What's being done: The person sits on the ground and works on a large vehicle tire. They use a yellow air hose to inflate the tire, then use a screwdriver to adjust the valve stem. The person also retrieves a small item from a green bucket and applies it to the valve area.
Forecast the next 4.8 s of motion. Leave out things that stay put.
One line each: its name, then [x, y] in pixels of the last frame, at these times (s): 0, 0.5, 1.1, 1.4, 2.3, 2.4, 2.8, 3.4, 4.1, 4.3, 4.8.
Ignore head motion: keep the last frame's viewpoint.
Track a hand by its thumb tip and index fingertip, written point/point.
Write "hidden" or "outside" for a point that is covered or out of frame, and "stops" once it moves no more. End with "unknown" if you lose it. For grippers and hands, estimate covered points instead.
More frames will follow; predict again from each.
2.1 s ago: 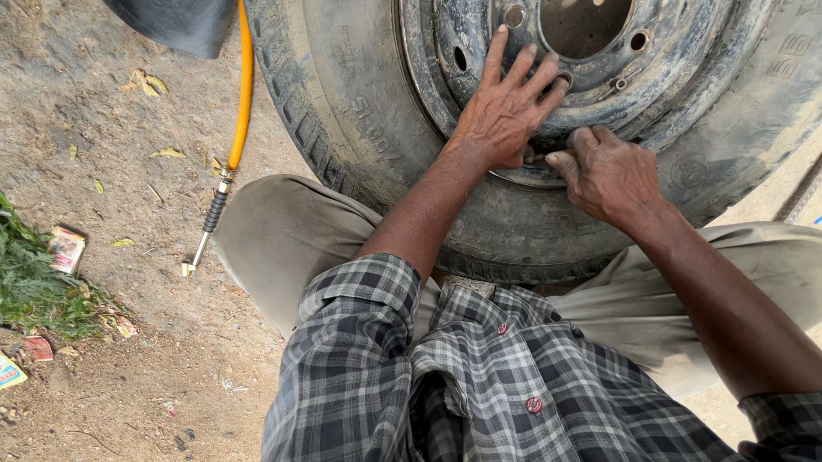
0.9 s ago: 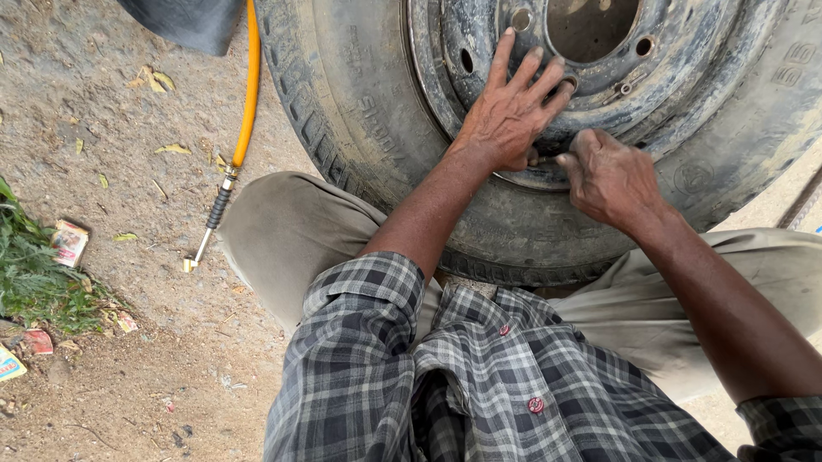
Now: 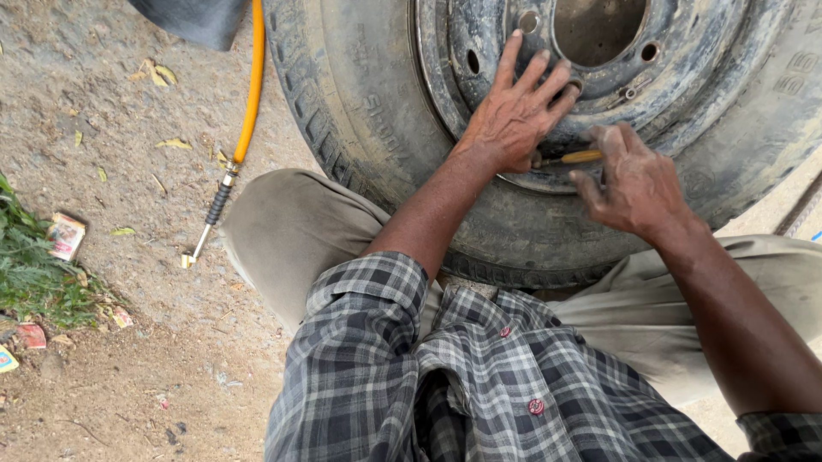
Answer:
small screwdriver with yellow handle: [574, 158] [566, 159] [563, 163] [614, 118] [611, 73] stops
yellow air hose with metal inflator nozzle: [252, 109] [252, 109] [252, 109] [252, 109] [251, 90] [259, 78] [290, 66] hidden [560, 228] [527, 219] [521, 210]
left hand: [526, 158]/[574, 87] [525, 154]/[576, 87] [521, 157]/[570, 90] [529, 159]/[571, 88] [540, 112]/[553, 103] [531, 110]/[544, 99] [532, 112]/[540, 102] [534, 164]/[572, 93] [547, 174]/[583, 104] stops
right hand: [576, 172]/[594, 134] [578, 161]/[599, 162] [573, 155]/[598, 165] [646, 114]/[640, 114] [279, 168]/[270, 161] [287, 166]/[283, 159] [285, 173]/[291, 167] outside outside outside outside

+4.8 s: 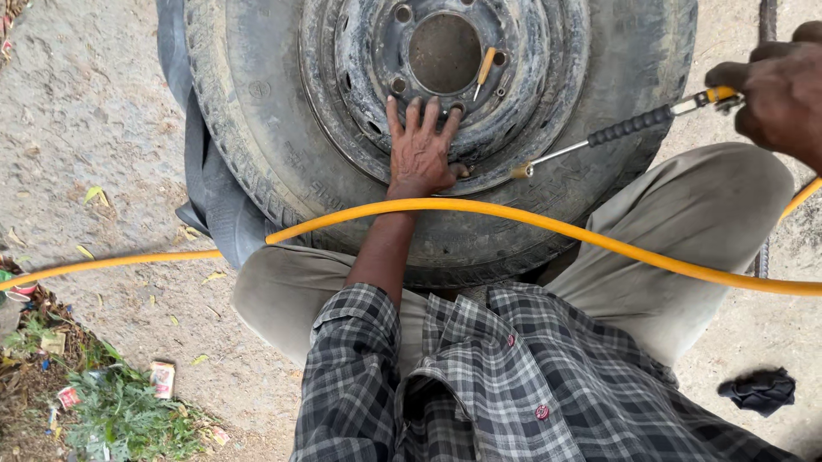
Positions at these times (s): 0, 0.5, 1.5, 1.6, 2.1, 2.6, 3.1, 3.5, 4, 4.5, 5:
yellow air hose with metal inflator nozzle: [462, 205] [452, 199] [452, 190] [453, 191] [463, 196] [448, 195] [442, 197] [421, 200] [418, 195] [440, 199] [439, 202]
left hand: [462, 171]/[457, 107] [461, 173]/[458, 108] [454, 169]/[458, 106] [457, 170]/[459, 105] [459, 172]/[455, 113] [453, 164]/[456, 105] [449, 163]/[456, 109] [445, 166]/[452, 111] [442, 171]/[447, 113] [448, 169]/[451, 111] [450, 170]/[455, 114]
right hand: [740, 108]/[715, 84] [654, 101]/[640, 72] [626, 80]/[638, 66] [626, 77]/[642, 58] [587, 86]/[618, 71] [601, 101]/[645, 68] [608, 116]/[657, 84] [589, 126]/[654, 83] [588, 115]/[635, 88] [593, 110]/[625, 92] [592, 114]/[623, 98]

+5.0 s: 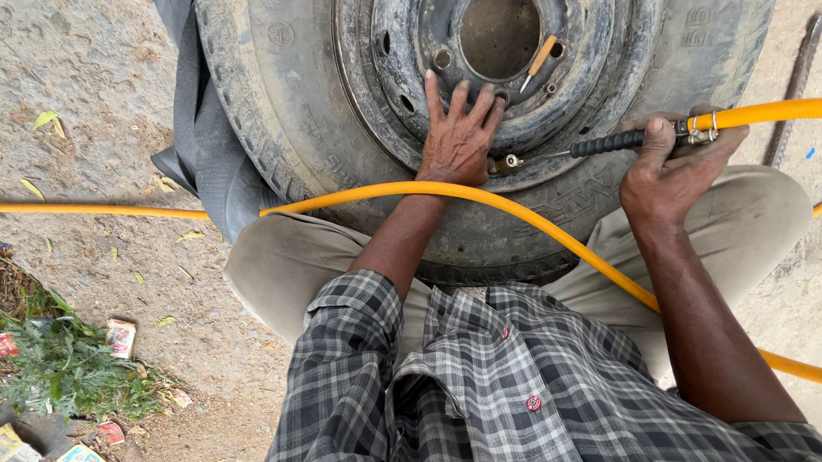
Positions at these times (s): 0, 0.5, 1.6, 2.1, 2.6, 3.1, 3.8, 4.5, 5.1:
right hand: [660, 121]/[701, 108] [664, 117]/[705, 105] [666, 112]/[710, 99] [665, 123]/[724, 97] [664, 124]/[724, 101] [666, 130]/[735, 104] [663, 125]/[732, 101] [665, 113]/[712, 97] [665, 118]/[706, 96]

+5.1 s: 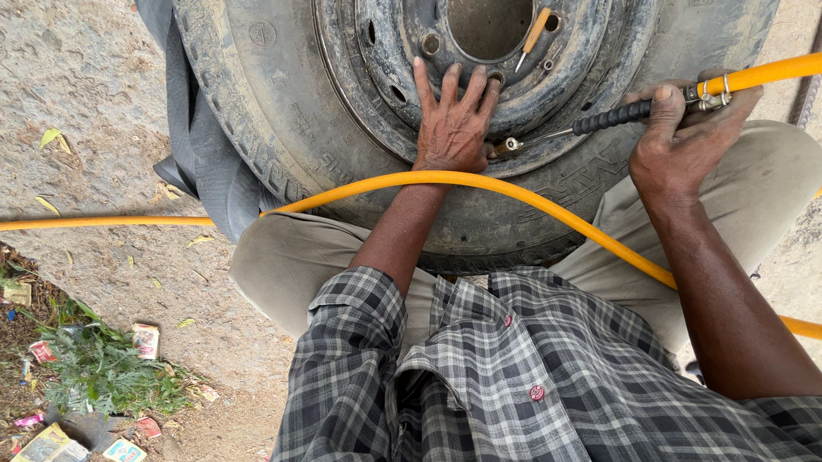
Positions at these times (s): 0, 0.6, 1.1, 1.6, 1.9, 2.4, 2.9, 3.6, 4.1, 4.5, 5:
yellow air hose with metal inflator nozzle: [473, 180] [460, 194] [416, 194] [422, 193] [433, 191] [441, 191] [469, 183] [455, 247] stops
left hand: [485, 152]/[496, 82] [478, 145]/[493, 81] [474, 146]/[491, 81] [473, 146]/[490, 79] [477, 146]/[491, 80] [479, 148]/[492, 80] [491, 159]/[495, 82] [485, 153]/[491, 82] [486, 170]/[460, 107] [462, 154]/[455, 123] [470, 152]/[495, 85]
right hand: [669, 99]/[712, 73] [668, 98]/[722, 72] [660, 100]/[696, 85] [658, 101]/[696, 82] [658, 100]/[701, 82] [658, 100]/[702, 81] outside [494, 153]/[506, 149] [494, 155]/[505, 154] [482, 155]/[495, 159] [490, 153]/[493, 152]

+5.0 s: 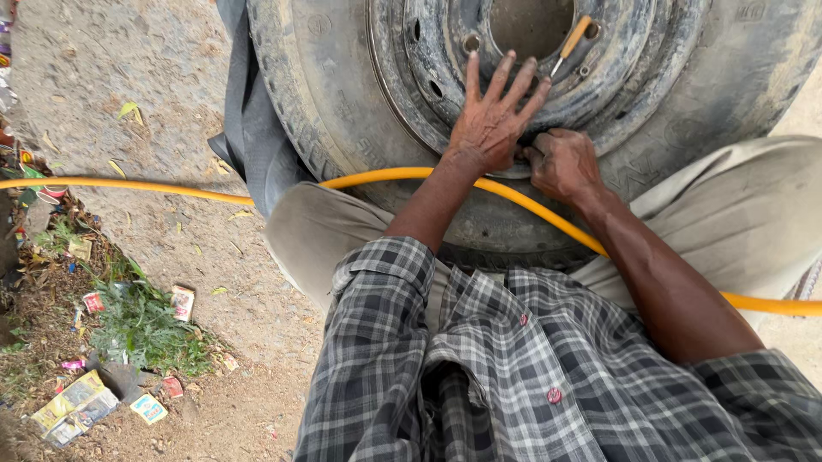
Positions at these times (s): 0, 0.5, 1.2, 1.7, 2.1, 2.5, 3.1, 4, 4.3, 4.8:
left hand: [510, 146]/[543, 82] [506, 149]/[531, 83] [503, 167]/[508, 144] [519, 154]/[514, 143] [515, 152]/[512, 142] [511, 159]/[512, 149] [509, 152]/[515, 137] [511, 158]/[517, 135] [513, 165]/[521, 139] [492, 122]/[535, 88]
right hand: [530, 149]/[533, 149] [524, 156]/[535, 158] [515, 158]/[528, 157] [533, 155]/[524, 144] [535, 160]/[534, 152] [553, 148]/[553, 135] [521, 162]/[522, 158] [528, 159]/[530, 146] [532, 163]/[536, 155] [527, 160]/[530, 165]

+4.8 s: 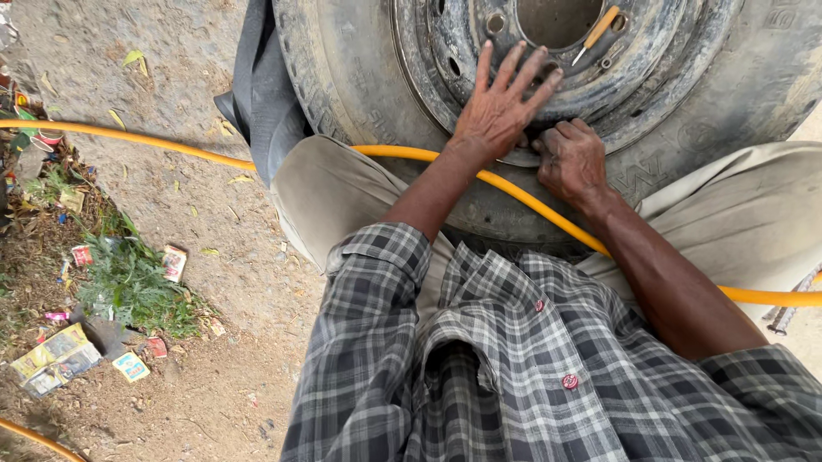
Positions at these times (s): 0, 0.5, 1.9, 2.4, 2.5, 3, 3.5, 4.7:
small screwdriver with yellow handle: [597, 32] [597, 32] [582, 137] [575, 142] [571, 144] [580, 138] [555, 144] [566, 132]
left hand: [513, 105]/[561, 73] [532, 121]/[576, 78] [540, 144]/[576, 75] [542, 144]/[574, 76] [541, 144]/[574, 76] [534, 133]/[573, 73] [534, 134]/[574, 76] [532, 141]/[574, 77]
right hand: [544, 147]/[546, 152] [565, 155]/[560, 149] [591, 134]/[601, 125] [586, 138]/[599, 144] [582, 138]/[592, 145] [583, 141]/[602, 136] [574, 140]/[581, 139] [574, 148]/[582, 120]

